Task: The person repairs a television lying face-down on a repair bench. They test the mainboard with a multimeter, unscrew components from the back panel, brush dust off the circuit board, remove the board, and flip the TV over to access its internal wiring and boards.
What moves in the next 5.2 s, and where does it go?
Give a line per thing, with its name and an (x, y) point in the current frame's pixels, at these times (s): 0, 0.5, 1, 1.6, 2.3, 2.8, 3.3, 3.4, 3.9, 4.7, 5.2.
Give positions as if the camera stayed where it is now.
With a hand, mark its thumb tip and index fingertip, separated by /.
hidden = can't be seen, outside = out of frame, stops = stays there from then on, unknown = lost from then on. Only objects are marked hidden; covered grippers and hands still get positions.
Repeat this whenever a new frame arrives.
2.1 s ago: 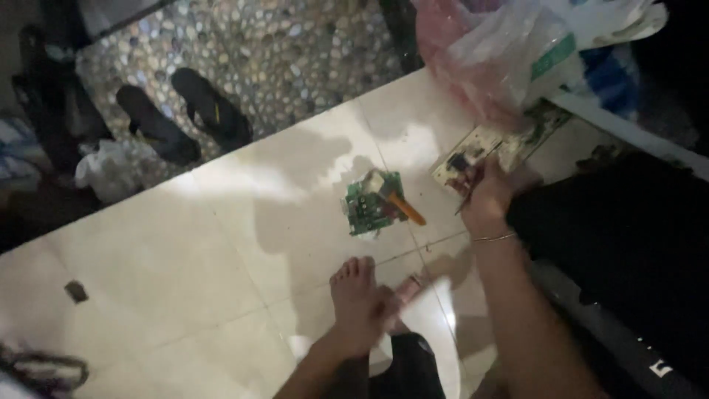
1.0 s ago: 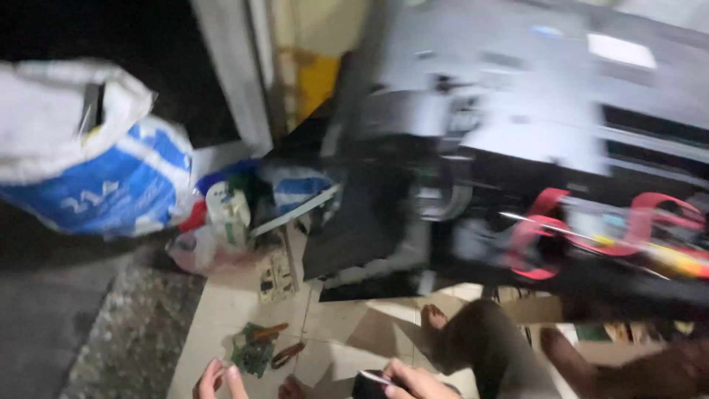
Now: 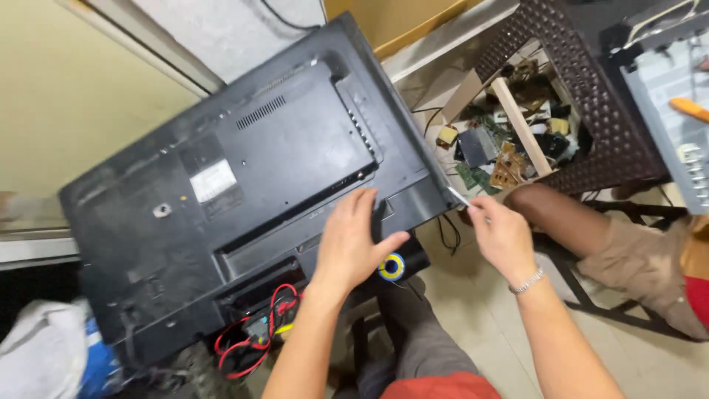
black TV back cover: (255, 188) (273, 175) (262, 162) (260, 162) (246, 159) stops
thin metal pry tool: (459, 197) (460, 164) (459, 175) (464, 181) (477, 182) (469, 196) (471, 196) (467, 194) (473, 198) (281, 356) (306, 278)
multimeter with red and black leads: (264, 326) (264, 326) (264, 326) (264, 326) (264, 326) (264, 326) (256, 270) (255, 272) (272, 271) (201, 373) (167, 396)
yellow-handled screwdriver: (285, 329) (285, 329) (285, 329) (285, 329) (285, 329) (285, 329) (285, 329) (285, 329) (290, 287) (222, 380) outside
left hand: (402, 237)/(371, 189) (423, 203)/(403, 160) (418, 198)/(401, 156) (419, 204)/(400, 160) (398, 231)/(373, 177) (264, 297)/(220, 260) (274, 302)/(233, 254) (274, 300)/(235, 259) (262, 273)/(259, 243) (212, 368)/(190, 383) (168, 392)/(154, 397)
right hand: (473, 205)/(475, 197) (473, 171)/(476, 171) (474, 192)/(474, 186) (468, 183)/(474, 189) (470, 193)/(466, 200) (467, 207)/(459, 216) (473, 202)/(482, 206) (470, 201)/(481, 203) (474, 207)/(490, 209) (284, 364)/(286, 352) (313, 286)/(306, 265)

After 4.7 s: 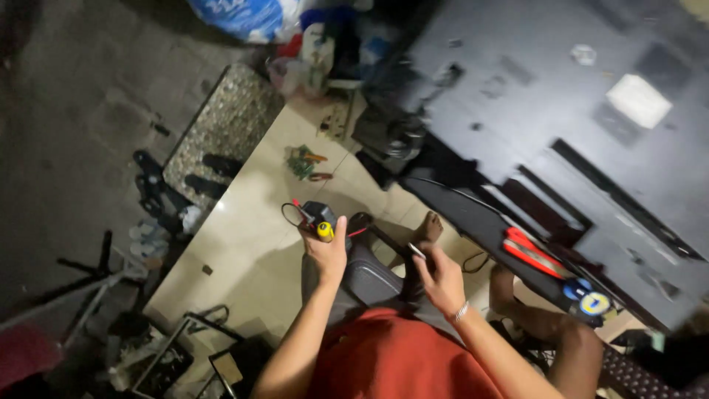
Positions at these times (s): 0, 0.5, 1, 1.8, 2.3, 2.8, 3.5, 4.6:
black TV back cover: (587, 144) (587, 144) (587, 144) (587, 144) (587, 144) (587, 144) outside outside
thin metal pry tool: (418, 252) (488, 209) (400, 187) (310, 231) (346, 232) (329, 173) outside hidden
multimeter with red and black leads: (317, 215) (286, 221) (304, 224) (323, 250) (321, 240) (294, 180) stops
yellow-handled screwdriver: (325, 231) (285, 233) (305, 237) (307, 240) (314, 227) hidden hidden hidden
left hand: (343, 222)/(309, 218) (303, 217)/(274, 210) (331, 226)/(311, 219) (311, 239)/(305, 254) (317, 233)/(297, 245) (254, 112)/(238, 90) outside/(293, 5) outside/(267, 0)
right hand: (419, 260)/(424, 252) (491, 220)/(501, 200) (423, 194)/(420, 177) (326, 239)/(326, 233) (353, 245)/(354, 233) unknown

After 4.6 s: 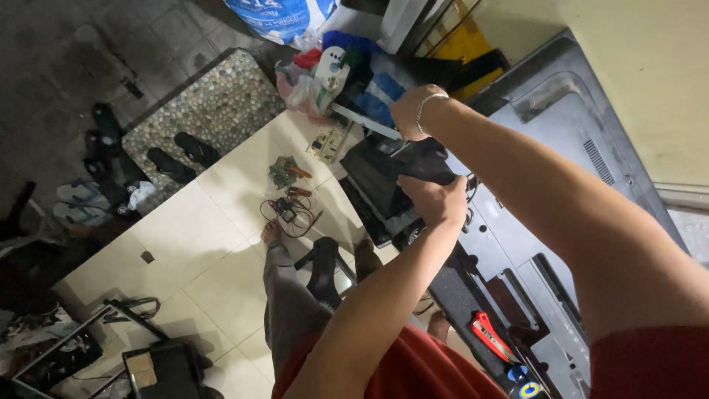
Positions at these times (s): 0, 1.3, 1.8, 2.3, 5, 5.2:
black TV back cover: (565, 222) (593, 242) (568, 226) (598, 242) outside (685, 184)
thin metal pry tool: hidden hidden (694, 398) (674, 393) hidden hidden
left hand: (462, 173)/(397, 172) (451, 167)/(408, 170) (426, 175)/(411, 179) (416, 185)/(417, 184) outside outside
right hand: (413, 136)/(419, 130) (423, 165)/(424, 159) (679, 390)/(664, 385) (667, 397)/(678, 389) unknown

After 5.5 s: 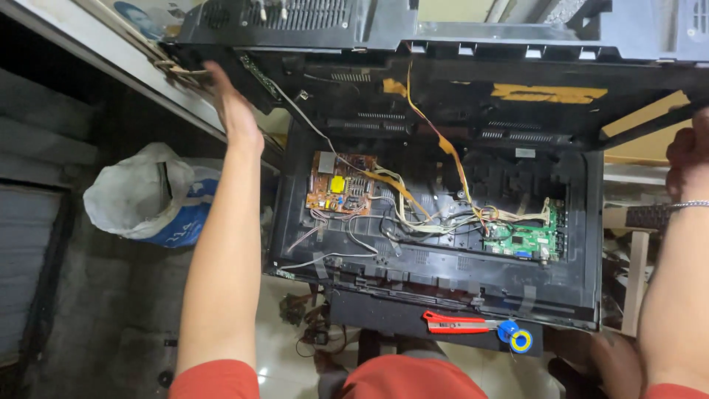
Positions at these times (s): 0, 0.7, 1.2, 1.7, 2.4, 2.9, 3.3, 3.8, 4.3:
black TV back cover: (454, 72) (430, 89) (436, 152) (437, 180) (435, 181) (426, 169) stops
thin metal pry tool: hidden hidden hidden (631, 139) (617, 137) (472, 172) (456, 164) hidden hidden
red-handled pliers: hidden hidden hidden hidden hidden hidden hidden (240, 311) (310, 311)
left hand: (213, 67)/(217, 68) (121, 54)/(173, 68) (198, 102)/(222, 137) (228, 112)/(239, 140) (225, 128)/(238, 139) (201, 320)/(203, 319) (331, 363)/(319, 377) outside (321, 349)/(324, 354)
right hand: (708, 113)/(687, 137) outside/(698, 120) (644, 132)/(643, 136) (619, 152)/(613, 156) (616, 152)/(617, 159) (488, 183)/(489, 172) (466, 186)/(472, 171) (300, 354)/(298, 339) (305, 318)/(306, 303)

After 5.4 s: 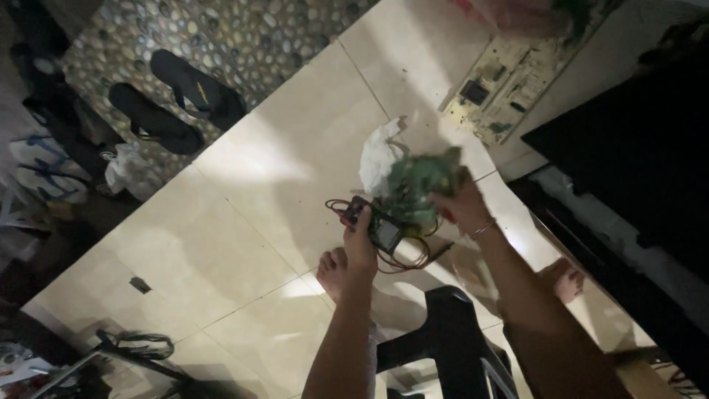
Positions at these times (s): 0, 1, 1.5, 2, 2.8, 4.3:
multimeter with red and black leads: (373, 225) (392, 217) (391, 221) (419, 262) hidden hidden
green circuit board: (419, 188) (428, 187) (426, 192) (528, 232) hidden hidden
orange-handled brush: hidden (438, 203) (434, 202) (497, 227) hidden hidden
left hand: (365, 210)/(369, 208) (372, 205)/(375, 196) (378, 203)/(383, 196) (410, 242)/(401, 225) unknown
right hand: (429, 194)/(446, 174) (418, 211)/(423, 196) (417, 216)/(418, 197) (458, 252)/(465, 224) unknown

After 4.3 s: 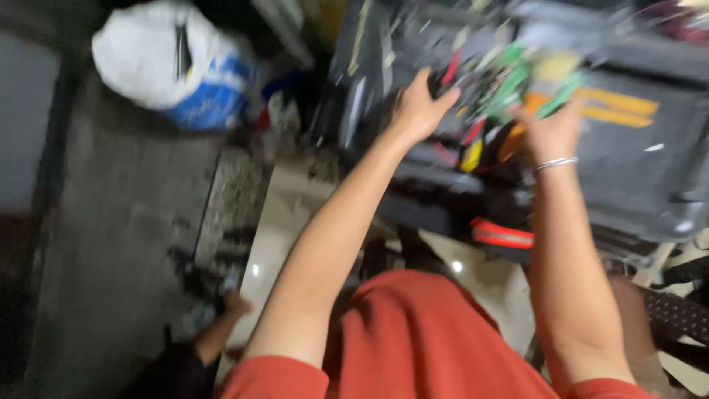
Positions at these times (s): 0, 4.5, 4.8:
yellow-handled screwdriver: (472, 153) (456, 71) (456, 71)
orange-handled brush: (534, 105) (477, 63) (477, 63)
left hand: (452, 92)/(428, 70) (275, 300)/(275, 302) (267, 291)/(271, 288)
right hand: (514, 112)/(575, 82) (570, 190)/(565, 188) (572, 193)/(567, 192)

